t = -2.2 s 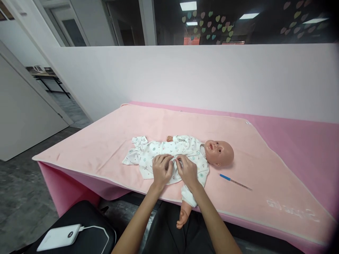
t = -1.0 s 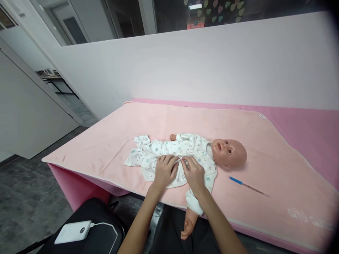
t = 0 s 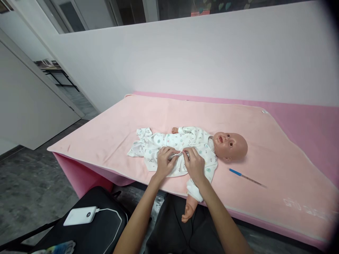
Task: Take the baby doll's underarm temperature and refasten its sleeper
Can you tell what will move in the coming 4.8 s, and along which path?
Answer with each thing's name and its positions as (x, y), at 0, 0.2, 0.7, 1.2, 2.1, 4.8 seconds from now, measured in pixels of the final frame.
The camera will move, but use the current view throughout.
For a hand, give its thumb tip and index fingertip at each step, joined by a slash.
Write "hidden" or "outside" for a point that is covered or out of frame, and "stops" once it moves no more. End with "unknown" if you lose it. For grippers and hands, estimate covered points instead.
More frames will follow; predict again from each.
left hand: (178, 155)/(180, 154) (178, 156)/(180, 155) (167, 154)/(165, 157) (182, 155)/(183, 153) (176, 154)/(177, 153) (177, 173)/(181, 167)
right hand: (185, 152)/(183, 152) (184, 152)/(183, 152) (187, 152)/(184, 151) (187, 152)/(184, 152) (258, 187)/(255, 186) (218, 157)/(214, 153)

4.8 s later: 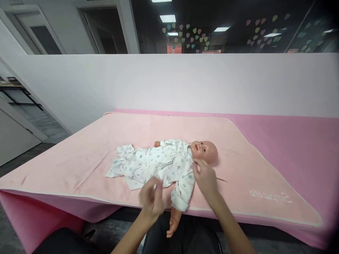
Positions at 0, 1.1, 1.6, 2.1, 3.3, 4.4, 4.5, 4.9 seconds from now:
left hand: (159, 184)/(163, 178) (182, 156)/(184, 155) (183, 157)/(185, 156) (183, 159)/(185, 158) (171, 163)/(173, 161) (163, 168)/(165, 167) (163, 168)/(165, 168) (152, 168)/(154, 164)
right hand: (195, 164)/(192, 160) (187, 157)/(184, 155) (187, 158)/(185, 156) (188, 158)/(186, 157) (177, 162)/(172, 159) (168, 169)/(165, 166) (168, 168)/(166, 167) (181, 167)/(177, 163)

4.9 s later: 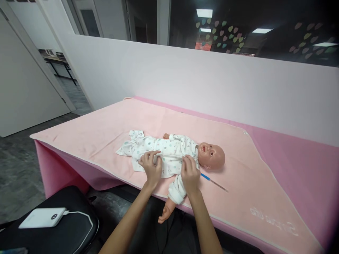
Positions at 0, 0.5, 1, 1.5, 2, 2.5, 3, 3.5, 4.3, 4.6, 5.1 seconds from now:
glass thermometer with blue end: (214, 182) (213, 184) (193, 147) hidden hidden hidden hidden hidden hidden hidden hidden
white patterned baby sleeper: (161, 152) (160, 155) (164, 158) stops
left hand: (157, 157)/(160, 153) (188, 161)/(189, 158) (179, 132)/(179, 136) (165, 137)/(174, 132) (166, 146)/(172, 143) (184, 137)/(178, 140) (182, 137)/(176, 140) stops
right hand: (185, 164)/(181, 159) (223, 191)/(221, 190) (197, 147)/(195, 147) (189, 141)/(188, 141) (201, 149)/(198, 149) (222, 150)/(219, 147) (227, 153)/(223, 149) (225, 153)/(220, 150) (225, 155)/(221, 148) (229, 155)/(226, 147) (223, 155)/(222, 148)

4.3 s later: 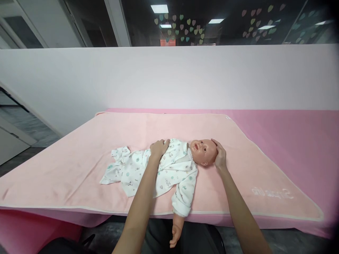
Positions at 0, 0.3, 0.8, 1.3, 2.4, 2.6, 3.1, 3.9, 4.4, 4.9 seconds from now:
glass thermometer with blue end: hidden hidden hidden hidden hidden hidden hidden (191, 154) (210, 180) (213, 181)
white patterned baby sleeper: (158, 167) (158, 167) (158, 167) (158, 167) (155, 167) (155, 167) (154, 167) (151, 169) stops
left hand: (169, 139)/(165, 144) (170, 140)/(166, 144) (169, 140)/(166, 144) (169, 140)/(166, 144) (185, 149)/(186, 145) (188, 156)/(188, 153) (174, 139)/(175, 138) (184, 153)/(188, 153) (185, 154)/(188, 154) (184, 152)/(187, 150)
right hand: (217, 146)/(211, 140) (221, 145)/(216, 138) (216, 148)/(213, 140) (216, 148)/(213, 140) (216, 147)/(213, 142) (216, 148)/(213, 142) (182, 152)/(177, 150) (208, 155)/(207, 153) (213, 179)/(213, 171) (185, 155)/(185, 151)

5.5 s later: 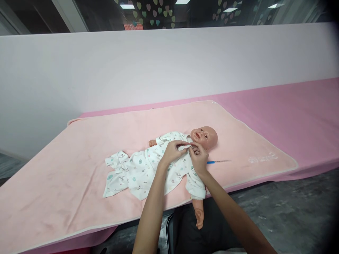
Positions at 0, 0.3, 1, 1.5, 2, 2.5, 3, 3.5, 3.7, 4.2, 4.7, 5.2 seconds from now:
left hand: (187, 149)/(190, 144) (182, 146)/(188, 144) (184, 146)/(187, 141) (184, 146)/(186, 141) (179, 162)/(179, 151) (174, 158)/(175, 152) (175, 155)/(175, 153) (174, 158)/(175, 156) (173, 159)/(172, 160) (161, 169)/(159, 171) (164, 167)/(165, 162) (166, 168)/(166, 163)
right hand: (191, 147)/(190, 144) (191, 147)/(190, 145) (188, 148)/(187, 146) (188, 149)/(187, 146) (192, 148)/(188, 145) (179, 154)/(175, 148) (179, 152)/(177, 152) (178, 153)/(176, 153) (179, 153)/(177, 152) (182, 153)/(178, 151) (169, 165)/(163, 161) (171, 164)/(166, 163)

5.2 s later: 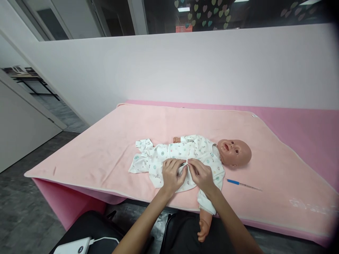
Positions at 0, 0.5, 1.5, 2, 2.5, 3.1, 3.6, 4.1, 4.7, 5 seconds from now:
glass thermometer with blue end: (244, 185) (244, 185) (244, 185) (243, 187) (291, 178) (269, 161) (257, 152) (234, 178) (249, 185) (242, 176)
left hand: (185, 167)/(186, 163) (182, 166)/(184, 162) (185, 170)/(186, 165) (178, 172)/(181, 168) (177, 172)/(181, 168) (177, 171)/(181, 168) (177, 172)/(181, 169) (177, 172)/(181, 170) (190, 173)/(196, 167) (221, 158)/(219, 148)
right hand: (191, 166)/(187, 163) (190, 164)/(186, 162) (198, 166)/(195, 162) (251, 190)/(250, 186) (303, 170)/(301, 192) (252, 147)/(264, 165) (248, 143)/(263, 166) (245, 154)/(258, 174) (263, 174)/(265, 188) (256, 173)/(254, 183)

